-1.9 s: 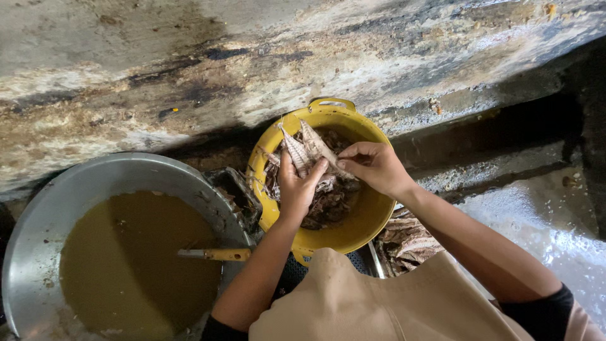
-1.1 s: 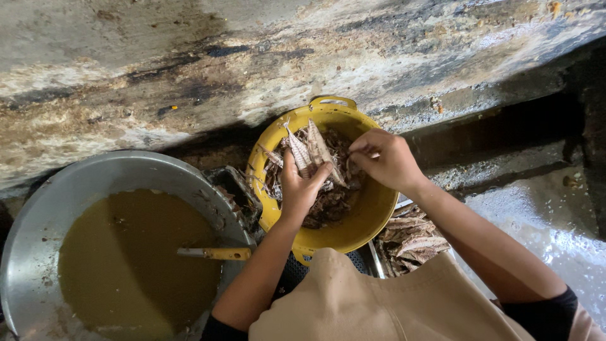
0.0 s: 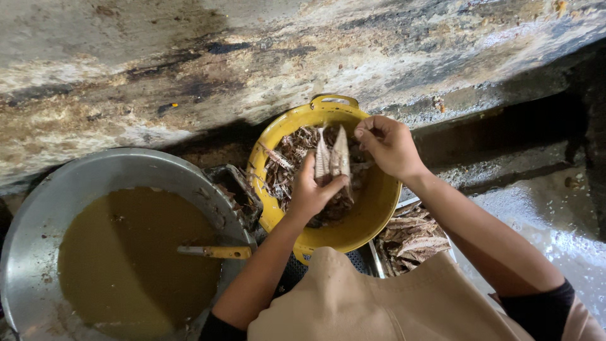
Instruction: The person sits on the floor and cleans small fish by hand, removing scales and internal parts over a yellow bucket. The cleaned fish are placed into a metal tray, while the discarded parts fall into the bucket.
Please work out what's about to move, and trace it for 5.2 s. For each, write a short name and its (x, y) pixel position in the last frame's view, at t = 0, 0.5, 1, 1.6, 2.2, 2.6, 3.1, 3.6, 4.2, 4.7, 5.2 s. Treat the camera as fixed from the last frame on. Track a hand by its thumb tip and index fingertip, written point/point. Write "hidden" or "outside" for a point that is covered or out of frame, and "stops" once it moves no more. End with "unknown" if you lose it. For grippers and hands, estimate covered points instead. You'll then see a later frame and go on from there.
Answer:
pale fish fillet: (340, 156) (311, 143) (326, 148) (352, 173) (339, 154) (338, 153) (338, 153) (325, 153) (330, 155) (332, 155) (336, 155)
pale ribbed fish fillet: (322, 158) (291, 150) (302, 150) (338, 167) (325, 159) (324, 160) (324, 161) (307, 154) (314, 156) (317, 156) (321, 157)
left hand: (345, 177)/(332, 157) (322, 156)/(305, 143) (320, 152)/(297, 143) (351, 193)/(351, 170) (342, 170)/(341, 160) (342, 167)/(339, 159) (343, 170)/(340, 161) (327, 160)/(324, 152) (330, 162)/(319, 145) (326, 161)/(326, 146) (332, 163)/(331, 148)
right hand: (359, 134)/(357, 134) (346, 177)/(340, 167) (349, 167)/(344, 160) (361, 176)/(358, 175) (348, 158)/(350, 146) (352, 149)/(350, 141) (349, 151)/(347, 142) (358, 149)/(359, 141) (346, 164)/(346, 159) (344, 165)/(349, 156) (352, 158)/(352, 155)

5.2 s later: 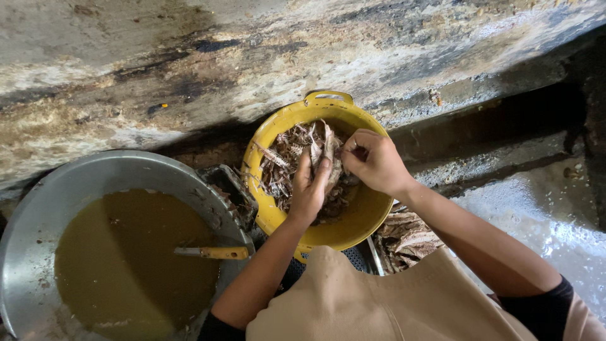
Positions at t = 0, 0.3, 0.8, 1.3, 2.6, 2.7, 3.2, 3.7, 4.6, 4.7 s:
pale fish fillet: (330, 152) (331, 153) (333, 152) (321, 152) (324, 153) (323, 153) (327, 154) (331, 153) (341, 159) (342, 159)
pale ribbed fish fillet: (315, 154) (316, 155) (317, 155) (303, 149) (305, 150) (303, 150) (310, 152) (314, 153) (326, 160) (327, 159)
left hand: (326, 161)/(325, 145) (327, 162)/(324, 143) (330, 162)/(327, 144) (313, 155)/(311, 139) (317, 153)/(307, 138) (315, 153)/(308, 137) (322, 157)/(319, 141) (326, 158)/(316, 142) (340, 167)/(339, 148) (339, 167)/(339, 147)
right hand: (347, 155)/(347, 152) (340, 155)/(345, 148) (343, 153)/(346, 148) (348, 151)/(352, 147) (336, 172)/(337, 167) (336, 170)/(337, 167) (341, 161)/(341, 158) (353, 149)/(355, 146) (349, 147)/(348, 140) (350, 145)/(349, 142)

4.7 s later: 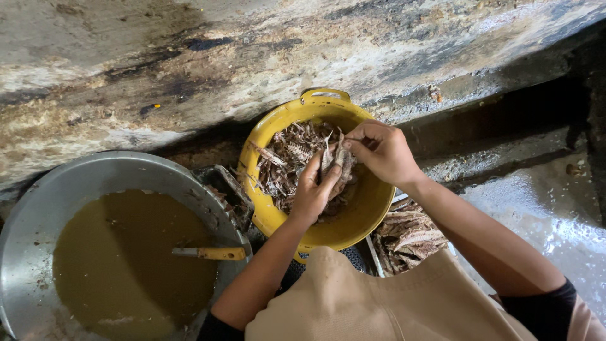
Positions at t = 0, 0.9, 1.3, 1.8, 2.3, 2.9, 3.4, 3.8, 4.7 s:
pale fish fillet: (342, 158) (339, 155) (335, 152) (338, 154) (332, 152) (334, 153) (340, 158) (330, 155) (327, 160)
pale ribbed fish fillet: (327, 159) (325, 156) (318, 155) (321, 157) (315, 156) (317, 157) (323, 161) (314, 158) (311, 163)
left hand: (339, 167)/(338, 147) (336, 165)/(335, 142) (336, 165)/(328, 143) (338, 166)/(332, 145) (333, 163)/(325, 141) (334, 164)/(327, 142) (338, 168)/(335, 149) (328, 167)/(323, 146) (325, 175)/(321, 153)
right hand: (349, 145)/(348, 141) (350, 148)/(352, 144) (354, 145)/(355, 143) (352, 149)/(352, 149) (349, 156)/(347, 151) (354, 147)/(349, 144) (355, 150)/(355, 147) (367, 141)/(366, 140) (340, 154)/(338, 151)

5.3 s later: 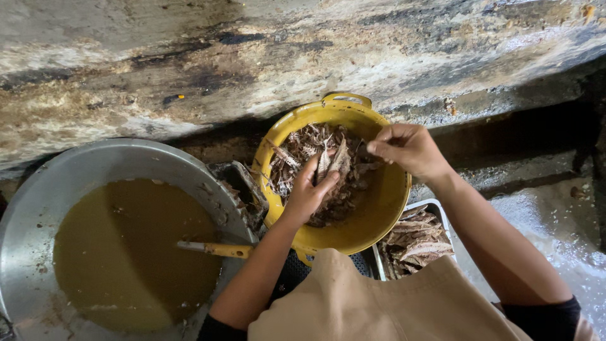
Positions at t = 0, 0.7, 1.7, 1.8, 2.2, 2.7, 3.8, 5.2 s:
right hand: (373, 149)/(374, 150) (362, 151)/(363, 149) (365, 151)/(367, 148) (369, 148)/(371, 147) (354, 170)/(361, 156) (370, 154)/(368, 152) (360, 157)/(359, 152) (366, 150)/(364, 146)

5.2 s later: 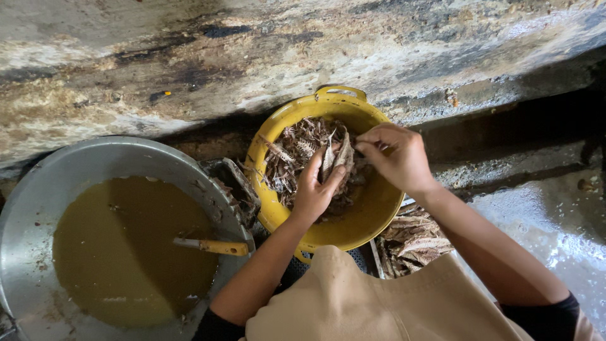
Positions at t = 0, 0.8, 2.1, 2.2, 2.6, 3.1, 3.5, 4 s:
right hand: (363, 143)/(361, 140) (356, 149)/(358, 145) (360, 150)/(362, 145) (358, 153)/(359, 146) (360, 153)/(360, 146) (364, 146)/(368, 140) (352, 155)/(355, 149) (353, 157)/(359, 151)

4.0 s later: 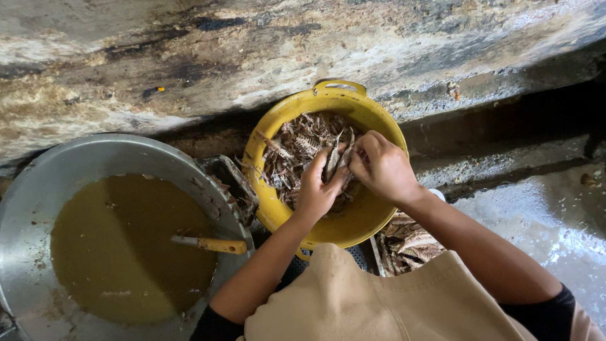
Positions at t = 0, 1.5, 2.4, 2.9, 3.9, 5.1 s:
pale fish fillet: (346, 157) (341, 153) (373, 144) (471, 231) (447, 261) hidden
pale ribbed fish fillet: (332, 160) (323, 154) (327, 157) (313, 123) (373, 113) (372, 57)
left hand: (345, 169)/(343, 147) (339, 160)/(335, 142) (330, 159)/(332, 142) (325, 111)/(335, 95) (389, 108)/(396, 92) (369, 38)/(369, 29)
right hand: (355, 156)/(362, 149) (372, 148)/(373, 145) (374, 145)/(370, 141) (472, 233)/(471, 234) (447, 286)/(442, 276) (434, 19)/outside

